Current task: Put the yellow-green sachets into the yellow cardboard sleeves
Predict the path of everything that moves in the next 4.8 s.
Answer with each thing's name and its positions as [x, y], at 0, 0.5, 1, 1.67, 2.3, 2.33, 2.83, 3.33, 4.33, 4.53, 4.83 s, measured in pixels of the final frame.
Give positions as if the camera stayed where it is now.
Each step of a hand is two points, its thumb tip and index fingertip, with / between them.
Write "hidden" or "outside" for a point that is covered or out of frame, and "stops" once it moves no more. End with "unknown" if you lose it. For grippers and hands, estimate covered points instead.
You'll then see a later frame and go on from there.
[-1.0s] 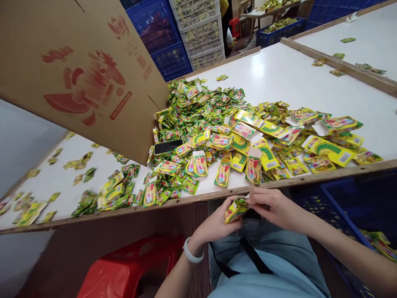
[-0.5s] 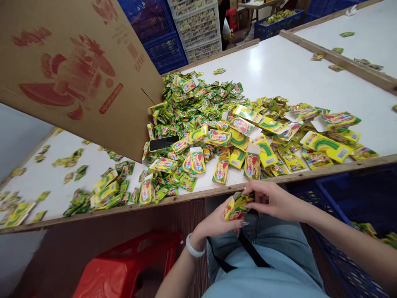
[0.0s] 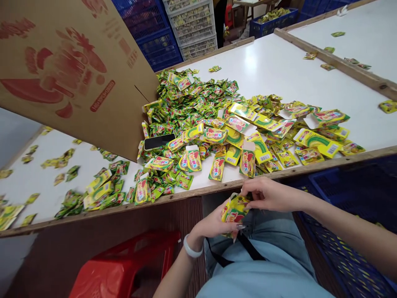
yellow cardboard sleeve: [233, 212] [232, 205] [233, 199] outside outside outside outside stops
yellow cardboard sleeve: [247, 161] [247, 161] [247, 161] [247, 161] [247, 161] [247, 161] [247, 161] [247, 161] [251, 156] [248, 161] [247, 172]
bunch of yellow-green sachets: hidden hidden hidden hidden [178, 185] [179, 185] [222, 174] [236, 174] [286, 160] [288, 155] [264, 153]
left hand: [243, 230]/[243, 203] [244, 221]/[240, 194] [247, 219]/[242, 188] [187, 175]/[181, 171] [184, 184]/[178, 178] [184, 184]/[179, 178] [220, 171]/[215, 168] unknown
right hand: [246, 207]/[243, 203] [245, 201]/[247, 211] [239, 201]/[247, 211] [377, 100]/[387, 97] [283, 160]/[291, 154] [283, 161]/[290, 155] [288, 151]/[298, 151] [245, 175]/[246, 177] [285, 161]/[282, 161] [286, 156]/[284, 154] [266, 158]/[261, 157]

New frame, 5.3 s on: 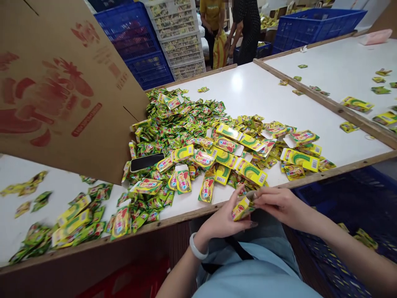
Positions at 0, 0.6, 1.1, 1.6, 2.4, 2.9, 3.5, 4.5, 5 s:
yellow cardboard sleeve: [243, 208] [335, 123] hidden hidden hidden hidden hidden hidden hidden
yellow cardboard sleeve: [207, 190] [207, 190] [207, 190] [207, 190] [207, 190] [205, 190] [201, 202] [218, 219] [224, 220]
bunch of yellow-green sachets: hidden hidden hidden hidden [210, 191] [233, 193] [243, 179] [223, 204] hidden
left hand: [255, 225]/[244, 184] [213, 183]/[209, 173] [187, 182]/[185, 171] [195, 175]/[190, 175] [202, 188]/[201, 182] [212, 188]/[207, 183] [211, 201]/[205, 191] [232, 228]/[224, 190] [236, 230]/[226, 188]
right hand: [259, 201]/[256, 210] [337, 132]/[341, 129] [270, 163]/[270, 163] unknown

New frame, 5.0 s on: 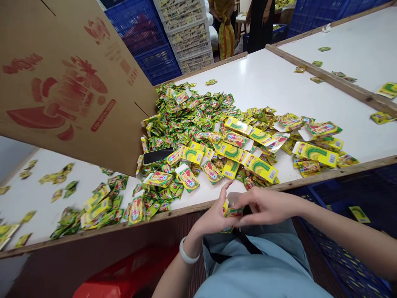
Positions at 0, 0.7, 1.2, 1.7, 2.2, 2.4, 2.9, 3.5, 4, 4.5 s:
yellow cardboard sleeve: [232, 212] [345, 113] stops
yellow cardboard sleeve: [187, 177] [187, 177] [187, 177] [187, 177] [187, 177] [188, 178] [203, 195] [224, 199] [243, 209] [377, 124]
bunch of yellow-green sachets: hidden hidden [245, 177] [228, 182] [237, 187] [239, 187] [243, 172] [233, 192] hidden hidden
left hand: [244, 223]/[234, 181] [208, 172]/[210, 167] [216, 171]/[217, 161] [226, 182]/[229, 182] [209, 183]/[203, 175] [192, 179]/[183, 175] [215, 192]/[209, 185] [241, 207]/[225, 173] [253, 221]/[239, 178] [191, 172]/[185, 163]
right hand: [238, 221]/[235, 221] [263, 174]/[261, 171] [245, 178]/[246, 175] [229, 181]/[231, 179] [238, 190]/[242, 194] [239, 187]/[246, 192] [238, 179]/[239, 175] [238, 195]/[227, 193] [256, 199]/[255, 205] [267, 161]/[272, 157]

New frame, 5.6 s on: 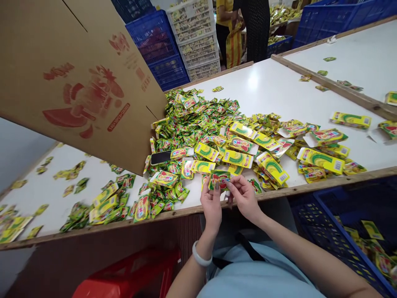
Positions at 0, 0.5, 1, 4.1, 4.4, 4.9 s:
yellow cardboard sleeve: [207, 182] [206, 184] [202, 173] hidden hidden hidden
bunch of yellow-green sachets: [220, 180] [248, 176] [252, 180] hidden hidden hidden
right hand: [226, 185]/[231, 186] [241, 181]/[240, 178] [248, 180]/[248, 179] [251, 176]/[245, 169] [256, 178]/[250, 171] [251, 189]/[246, 181]

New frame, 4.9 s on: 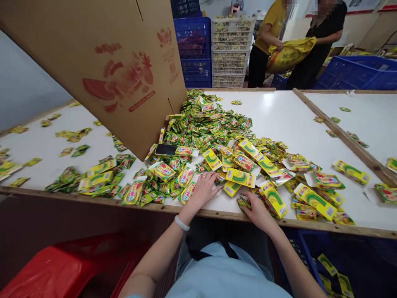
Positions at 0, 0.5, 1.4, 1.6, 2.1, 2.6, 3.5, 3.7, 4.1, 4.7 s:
yellow cardboard sleeve: hidden hidden hidden [231, 170] [233, 198] [244, 216] hidden hidden hidden hidden
yellow cardboard sleeve: [240, 177] [240, 177] [246, 179] [237, 201] [237, 201] [237, 201] [237, 201] [237, 201] [237, 201] [233, 187]
bunch of yellow-green sachets: [244, 202] [227, 189] [262, 198] [290, 183] [244, 191] hidden hidden hidden hidden hidden
bunch of yellow-green sachets: hidden hidden hidden hidden hidden hidden [210, 183] [219, 179] [239, 181] [270, 185]
left hand: [219, 185]/[219, 176] [217, 183]/[221, 178] [245, 188]/[243, 171] [242, 179]/[242, 178] [244, 212]/[241, 201] [253, 242]/[254, 209] [211, 182]/[209, 177] [212, 178]/[215, 177] [236, 181]/[238, 178] [231, 193]/[235, 179]
right hand: [243, 205]/[240, 197] [235, 196]/[234, 190] [259, 199]/[258, 201] [279, 186]/[280, 185] [242, 193]/[243, 197] [250, 226]/[243, 230] [231, 174]/[228, 178] [229, 181]/[226, 185] [245, 182]/[242, 181] [272, 187]/[268, 186]

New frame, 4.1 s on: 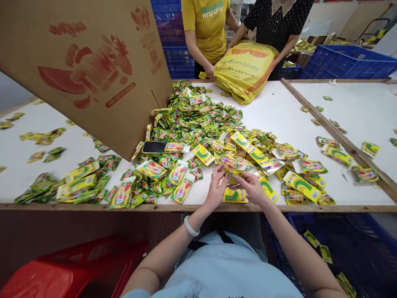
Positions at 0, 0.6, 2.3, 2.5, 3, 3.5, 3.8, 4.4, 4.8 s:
yellow cardboard sleeve: [235, 195] [226, 181] [323, 163] [366, 164] hidden hidden hidden hidden hidden
yellow cardboard sleeve: [182, 190] [182, 190] [182, 190] [182, 190] [182, 190] [182, 190] [188, 188] [219, 194] [220, 198]
bunch of yellow-green sachets: [231, 175] [261, 176] hidden hidden hidden hidden hidden hidden hidden
bunch of yellow-green sachets: hidden hidden hidden hidden [219, 176] [229, 190] [236, 192] [234, 178] [231, 189]
left hand: [228, 175]/[230, 171] [224, 187]/[227, 172] [205, 181]/[207, 173] [196, 176]/[201, 168] [220, 175]/[222, 174] [226, 187]/[230, 187] [199, 190]/[191, 178] [233, 206]/[229, 190] [232, 213]/[231, 182]
right hand: [237, 175]/[234, 174] [263, 178]/[260, 177] [321, 171]/[324, 168] [283, 181]/[281, 178] [246, 181]/[245, 183] [230, 192]/[230, 181] [234, 193]/[235, 192] [236, 182]/[232, 179] [233, 193]/[227, 190]

